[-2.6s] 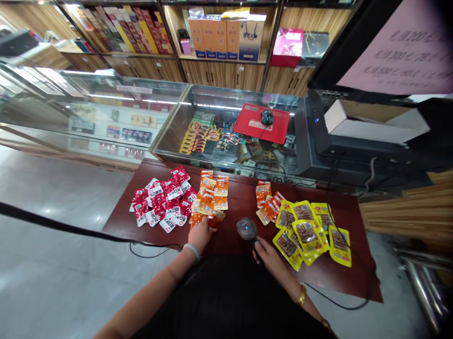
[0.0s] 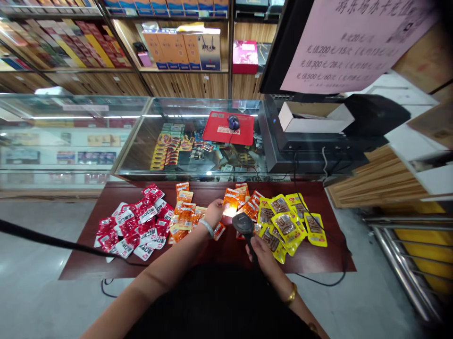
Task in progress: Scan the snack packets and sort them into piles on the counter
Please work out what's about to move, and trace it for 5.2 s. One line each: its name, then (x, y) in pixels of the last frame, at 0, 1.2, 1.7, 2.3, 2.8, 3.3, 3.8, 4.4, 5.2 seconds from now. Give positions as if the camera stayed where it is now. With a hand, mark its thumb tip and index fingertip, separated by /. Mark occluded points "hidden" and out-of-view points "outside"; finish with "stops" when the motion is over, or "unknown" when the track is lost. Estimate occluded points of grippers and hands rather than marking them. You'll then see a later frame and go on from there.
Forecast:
handheld barcode scanner: (243, 224) (238, 228) (238, 231) (226, 233) (228, 233) (235, 226) (234, 227) (227, 233) (221, 237)
orange snack packet: hidden (199, 216) (199, 216) (200, 218) (209, 222) (225, 217) hidden hidden hidden
orange snack packet: hidden (183, 215) (183, 215) (183, 215) (183, 215) (183, 215) (191, 215) (208, 212) (230, 221)
left hand: (230, 204)/(227, 206) (222, 211)/(222, 210) (228, 209)/(230, 207) (202, 226)/(195, 218) (208, 230)/(200, 223) (223, 226)/(220, 224) (206, 221)/(199, 216) (209, 215)/(205, 217) (190, 234)/(178, 231)
right hand: (252, 238)/(249, 245) (246, 241)/(246, 248) (247, 242)/(247, 250) (235, 244)/(234, 251) (236, 246)/(233, 247) (244, 240)/(241, 244) (242, 241)/(241, 247) (235, 246)/(232, 247) (231, 250)/(231, 254)

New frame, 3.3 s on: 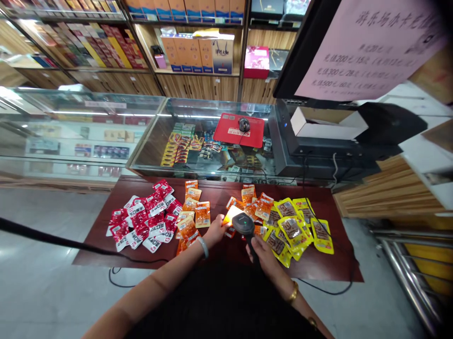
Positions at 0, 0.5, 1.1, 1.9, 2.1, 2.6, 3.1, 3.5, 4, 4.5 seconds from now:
handheld barcode scanner: (243, 224) (241, 225) (234, 231) (229, 234) (224, 236) (220, 229) (223, 225) (221, 226) (220, 226) (225, 227)
orange snack packet: (202, 215) (202, 210) (217, 209) (238, 219) (238, 219) hidden hidden hidden hidden hidden
orange snack packet: hidden hidden hidden (190, 224) (190, 225) (203, 223) (222, 214) hidden hidden hidden
orange snack packet: hidden hidden hidden hidden hidden hidden (188, 221) (190, 221) (204, 218) (223, 214)
left hand: (229, 224)/(226, 222) (213, 218)/(206, 213) (216, 213)/(212, 215) (197, 230)/(185, 226) (194, 236)/(182, 232) (199, 228)/(192, 226) (220, 225)/(216, 221) (190, 227)/(184, 219) (202, 226)/(196, 223) (220, 223)/(217, 220)
right hand: (252, 238)/(248, 243) (250, 239)/(248, 246) (242, 243)/(239, 246) (238, 247)/(237, 252) (233, 247)/(231, 249) (229, 243)/(226, 240) (231, 236)/(228, 235) (228, 237)/(226, 238) (228, 238)/(226, 237) (232, 238)/(229, 238)

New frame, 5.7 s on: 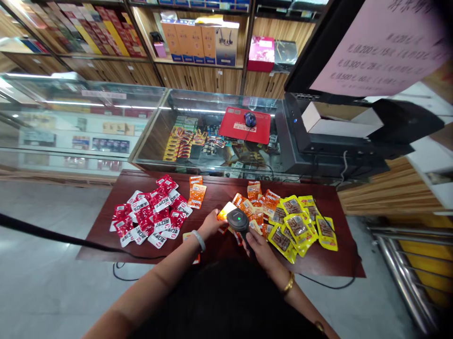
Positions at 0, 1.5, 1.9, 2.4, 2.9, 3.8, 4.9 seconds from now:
orange snack packet: (197, 195) (233, 203) hidden hidden hidden hidden hidden
orange snack packet: (196, 181) (196, 181) (196, 184) (196, 185) (213, 187) (231, 217) hidden
orange snack packet: (190, 246) (190, 246) (190, 246) (190, 246) (190, 246) (190, 246) (217, 217)
left hand: (229, 222)/(223, 218) (232, 217)/(231, 213) (205, 190)/(193, 188) (202, 189)/(185, 182) (217, 186)/(216, 187) (231, 212)/(228, 207) (220, 219)/(214, 204)

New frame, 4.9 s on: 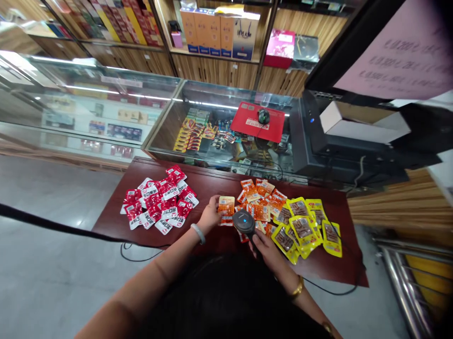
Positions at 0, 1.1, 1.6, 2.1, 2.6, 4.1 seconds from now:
handheld barcode scanner: (243, 222) (250, 218) (221, 218) (211, 217) (211, 213) (215, 208)
red and white snack packet: hidden hidden (170, 221) (164, 205) (163, 202) (223, 187)
red and white snack packet: hidden hidden (185, 201) (185, 201) (185, 201) (201, 198)
left hand: (226, 213)/(221, 198) (220, 207)/(218, 200) (182, 215)/(177, 203) (184, 213)/(180, 203) (175, 205)/(172, 203) (196, 201)/(193, 197)
right hand: (253, 236)/(247, 234) (258, 233)/(253, 236) (226, 232)/(225, 235) (214, 230)/(215, 227) (216, 225)/(215, 224) (221, 220)/(219, 224)

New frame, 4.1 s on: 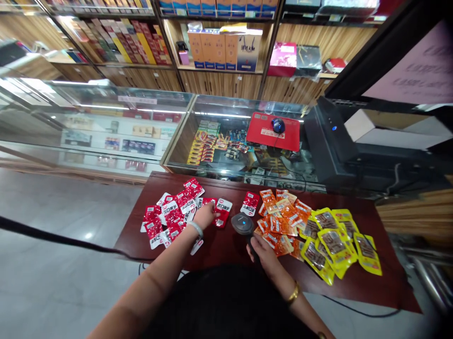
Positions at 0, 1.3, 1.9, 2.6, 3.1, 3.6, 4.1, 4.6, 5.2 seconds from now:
handheld barcode scanner: (243, 224) (251, 221) (251, 219) (240, 224) (241, 225) (245, 221) (244, 226) (248, 227) (248, 226)
red and white snack packet: hidden (227, 208) (244, 217) hidden hidden hidden hidden hidden hidden
red and white snack packet: hidden hidden (187, 203) (183, 205) (193, 199) (230, 218) (246, 239) (246, 239) hidden
red and white snack packet: hidden hidden hidden hidden hidden (200, 198) (201, 195) (218, 203) (237, 230)
left hand: (217, 215)/(214, 211) (224, 209)/(221, 203) (241, 219)/(241, 210) (192, 201)/(178, 201) (197, 203)/(192, 201) (226, 216)/(225, 215) (208, 201)/(198, 198) (215, 206)/(210, 203) (240, 228)/(234, 223)
right hand: (251, 238)/(248, 241) (258, 234)/(256, 241) (259, 233)/(257, 241) (248, 238)/(244, 240) (249, 239)/(245, 241) (253, 236)/(249, 239) (252, 241)/(248, 244) (255, 241)/(250, 241) (256, 240)/(251, 242)

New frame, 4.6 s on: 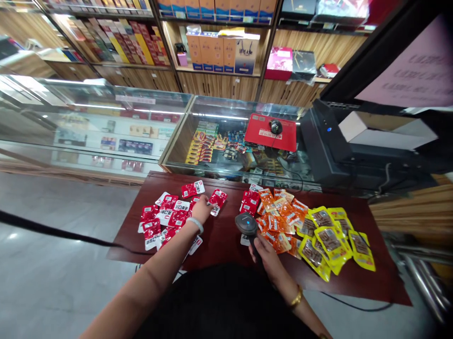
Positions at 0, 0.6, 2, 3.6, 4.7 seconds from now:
red and white snack packet: (217, 202) (236, 228) (239, 238) hidden hidden
red and white snack packet: hidden (197, 208) (234, 215) hidden hidden
red and white snack packet: hidden hidden hidden (189, 214) (227, 224)
left hand: (214, 205)/(208, 202) (238, 226)/(232, 222) (237, 224)/(231, 216) unknown

